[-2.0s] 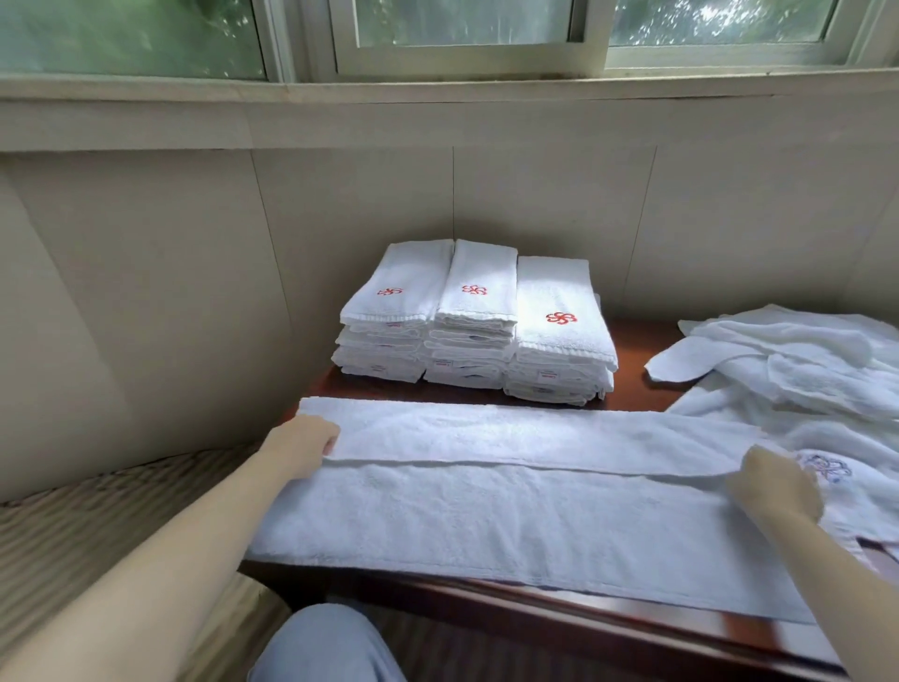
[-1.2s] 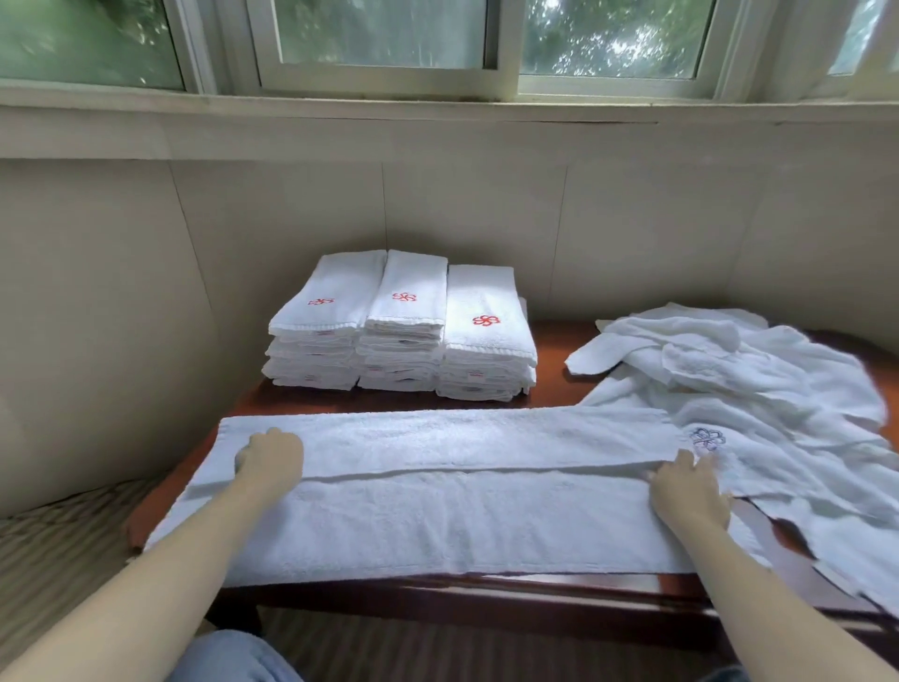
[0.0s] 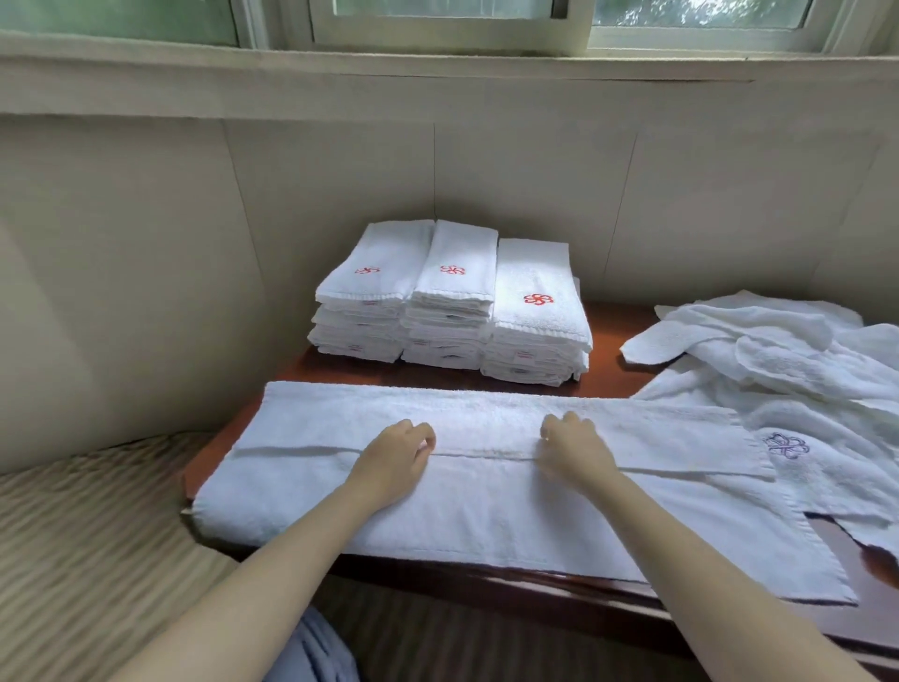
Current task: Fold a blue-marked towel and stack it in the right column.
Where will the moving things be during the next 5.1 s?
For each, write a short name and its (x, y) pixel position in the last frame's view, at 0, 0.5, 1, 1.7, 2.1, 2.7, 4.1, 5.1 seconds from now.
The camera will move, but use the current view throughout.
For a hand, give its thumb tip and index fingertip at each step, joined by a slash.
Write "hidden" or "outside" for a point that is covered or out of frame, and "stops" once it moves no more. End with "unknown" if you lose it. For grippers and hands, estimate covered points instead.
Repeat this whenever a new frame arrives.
white towel with blue flower mark: (499, 478) (483, 482) (502, 456) (471, 426) (495, 431) (528, 436) (531, 434) (515, 433)
left hand: (425, 439)/(431, 441) (363, 564)/(383, 487) (246, 427)/(260, 425) (275, 389)/(262, 400) (393, 388)/(396, 386) (493, 400)/(507, 398) (342, 393)/(339, 396) (264, 395)/(251, 401)
right hand: (550, 439)/(548, 437) (428, 506)/(420, 469) (428, 460)/(437, 467) (438, 383)/(456, 395) (533, 406)/(558, 411) (703, 427)/(712, 417) (456, 427)/(461, 404) (428, 420)/(429, 400)

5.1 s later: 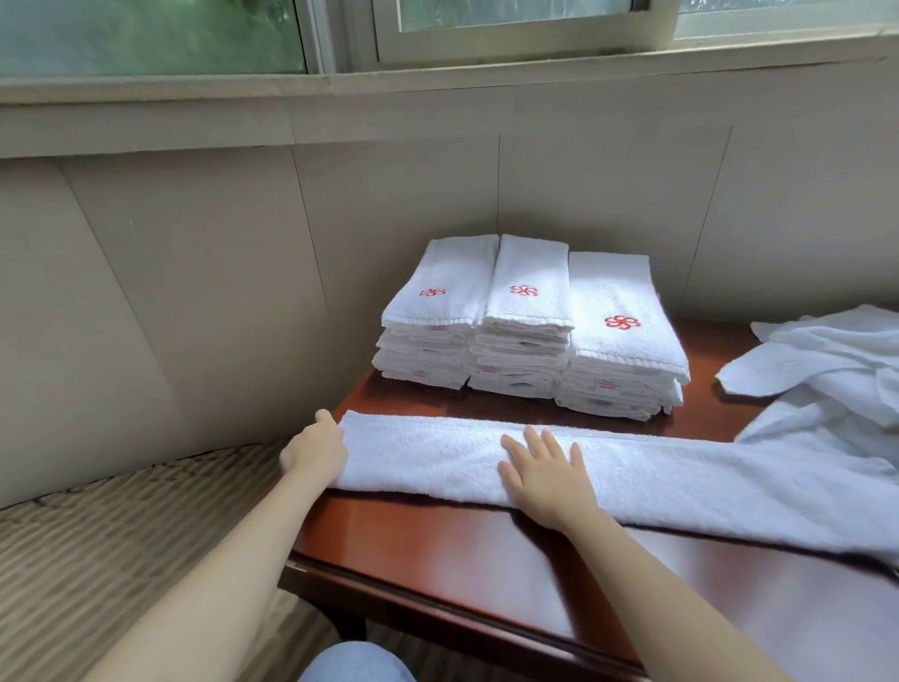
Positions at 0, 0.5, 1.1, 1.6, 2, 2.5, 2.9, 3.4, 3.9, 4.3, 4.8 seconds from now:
white towel with blue flower mark: (604, 478) (616, 477) (626, 478) (681, 471) (648, 494) (646, 478) (652, 479) (663, 479) (673, 472) (678, 480) (676, 481)
left hand: (333, 426)/(321, 431) (340, 443)/(304, 465) (351, 436)/(326, 461) (660, 436)/(659, 442) (570, 432)/(587, 427) (549, 416)/(550, 438) (555, 421)/(534, 443) (600, 453)/(560, 434) (566, 442)/(516, 427) (559, 438)/(519, 422) (574, 445)/(535, 417)
right hand: (505, 460)/(503, 434) (509, 456)/(517, 422) (537, 470)/(540, 440) (707, 422)/(659, 437) (718, 522)/(728, 492) (749, 442)/(765, 429) (749, 473)/(784, 482) (789, 480)/(797, 460) (814, 440)/(827, 416) (870, 471)/(856, 451) (805, 489)/(811, 468)

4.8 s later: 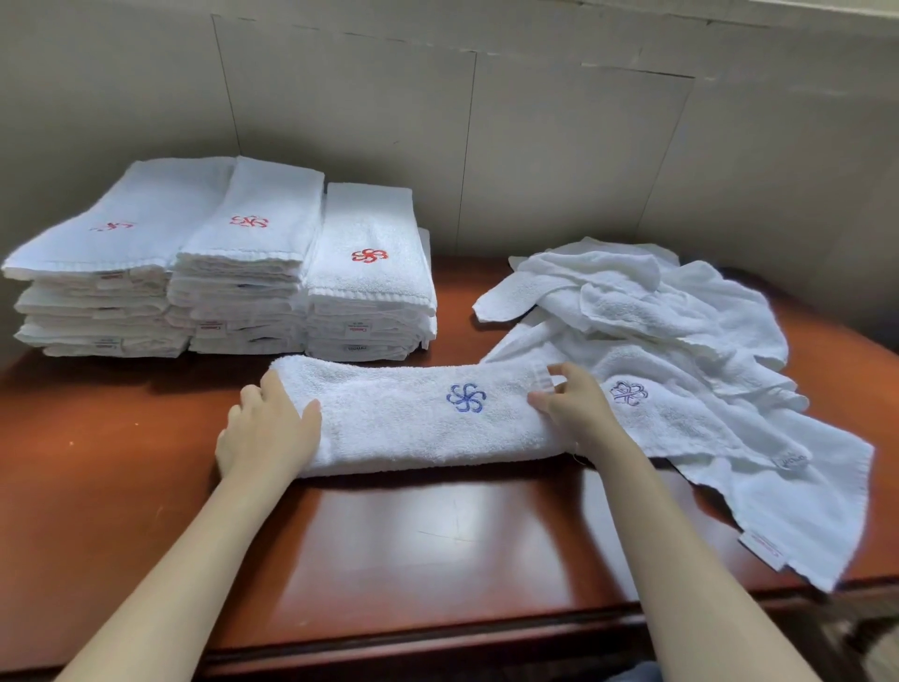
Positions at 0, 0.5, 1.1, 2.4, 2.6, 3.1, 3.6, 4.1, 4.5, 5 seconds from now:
white towel with blue flower mark: (421, 415) (425, 415) (410, 415) (371, 439) (336, 464) (305, 511) (329, 497) (362, 239) (382, 177) (374, 241)
left hand: (311, 399)/(267, 374) (311, 398)/(273, 372) (362, 383)/(344, 344) (229, 375)/(220, 379) (215, 392)/(187, 397) (221, 397)/(218, 406) (303, 370)/(287, 329) (293, 128)/(290, 110) (315, 13)/(304, 1) (329, 192)/(324, 168)
right hand: (527, 397)/(532, 378) (547, 391)/(549, 370) (505, 365)/(510, 328) (448, 409)/(475, 422) (402, 442)/(431, 450) (359, 513)/(369, 523) (359, 379)/(353, 378) (421, 169)/(394, 158) (409, 43)/(420, 55) (395, 213)/(400, 188)

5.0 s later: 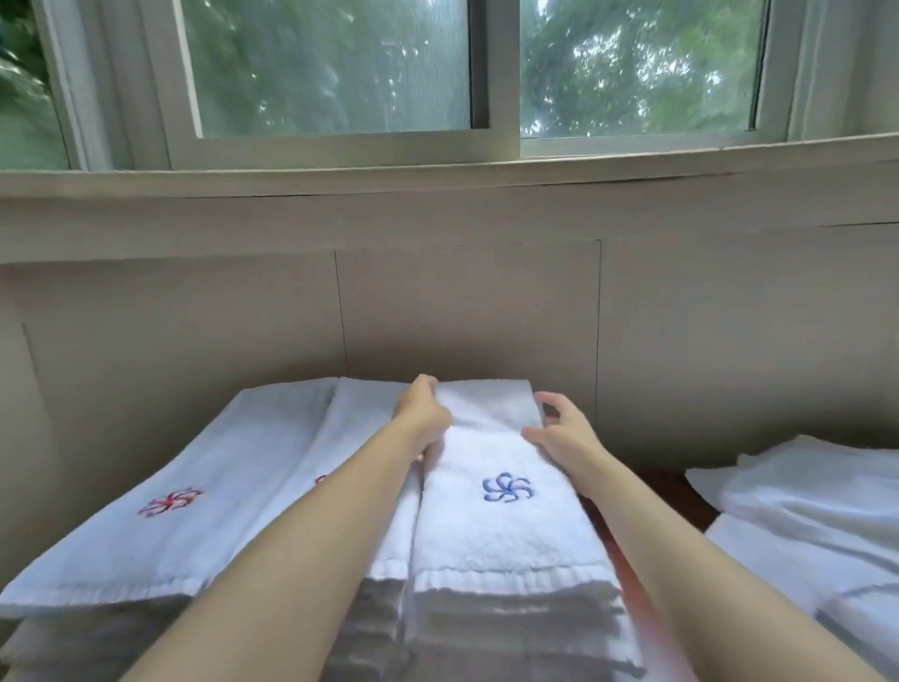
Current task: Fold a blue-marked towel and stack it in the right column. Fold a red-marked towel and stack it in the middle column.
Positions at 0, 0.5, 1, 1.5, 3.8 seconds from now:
left hand: (440, 416)/(434, 384) (486, 463)/(454, 438) (470, 615)/(442, 523) outside unknown
right hand: (525, 436)/(529, 402) (500, 457)/(507, 443) outside/(613, 603) outside outside

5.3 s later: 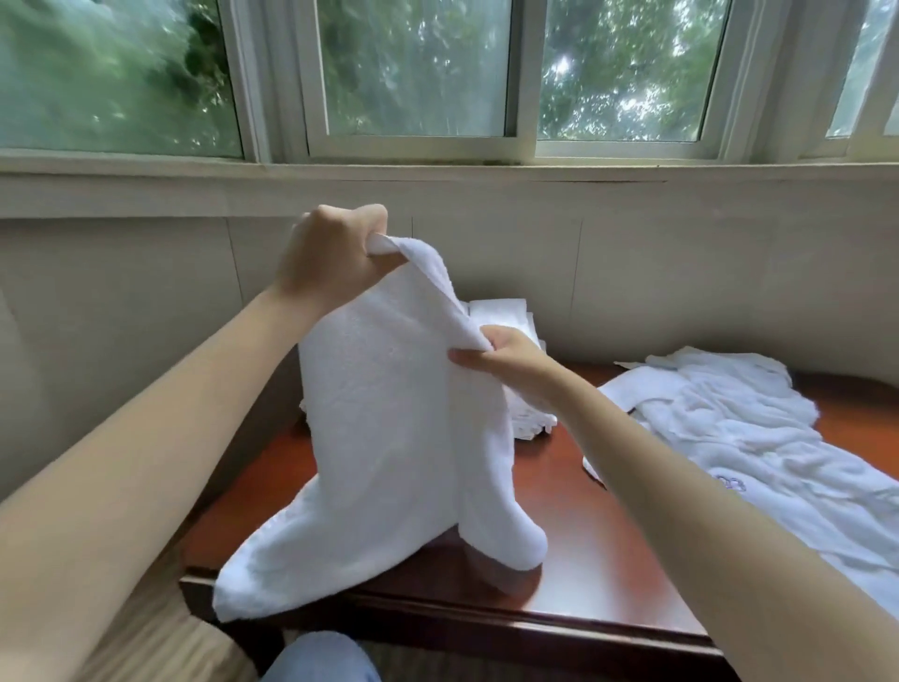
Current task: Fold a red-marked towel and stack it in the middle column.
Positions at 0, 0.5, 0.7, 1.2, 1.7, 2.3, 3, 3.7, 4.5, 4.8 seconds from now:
white towel with red flower mark: (400, 436) (458, 476) (455, 435) (494, 364) (519, 389) (490, 359) (505, 540) (490, 548) (483, 547) (477, 538)
left hand: (418, 244)/(362, 253) (414, 316)/(373, 301) (354, 304)/(350, 310) (257, 232)/(257, 226) (273, 241)/(260, 228) (291, 221)/(284, 214) (272, 521)/(260, 524) (409, 489)/(388, 475) (401, 443)/(403, 431) (380, 430)/(382, 438)
right hand: (445, 356)/(470, 357) (579, 320)/(569, 321) (665, 279)/(650, 281) (819, 268)/(804, 271) (818, 254)/(779, 268) (725, 248)/(698, 256) (808, 599)/(807, 609) (629, 536)/(663, 554) (578, 458)/(587, 454) (588, 445)/(596, 448)

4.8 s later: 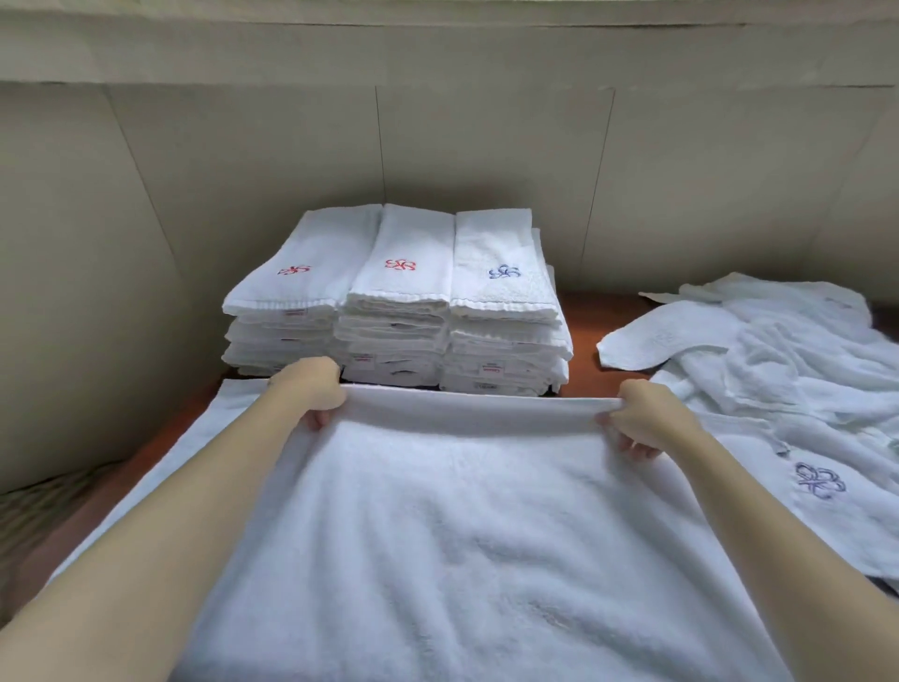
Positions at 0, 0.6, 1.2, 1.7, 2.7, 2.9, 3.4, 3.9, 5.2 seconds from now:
white towel with red flower mark: (457, 541) (473, 538) (472, 546) (459, 538) (445, 533) (440, 539) (446, 526) (444, 525) (470, 546)
left hand: (326, 395)/(329, 405) (303, 446)/(255, 406) (283, 473)/(291, 405) (182, 433)/(133, 452) (212, 409)/(204, 418) (210, 421)/(215, 426) (157, 435)/(178, 439) (149, 411)/(152, 417) (408, 415)/(385, 404)
right hand: (612, 414)/(623, 419) (661, 486)/(651, 469) (656, 502)/(651, 484) (494, 472)/(493, 481) (384, 483)/(376, 447) (383, 482)/(375, 447) (389, 468)/(381, 439) (395, 466)/(385, 440) (551, 497)/(544, 487)

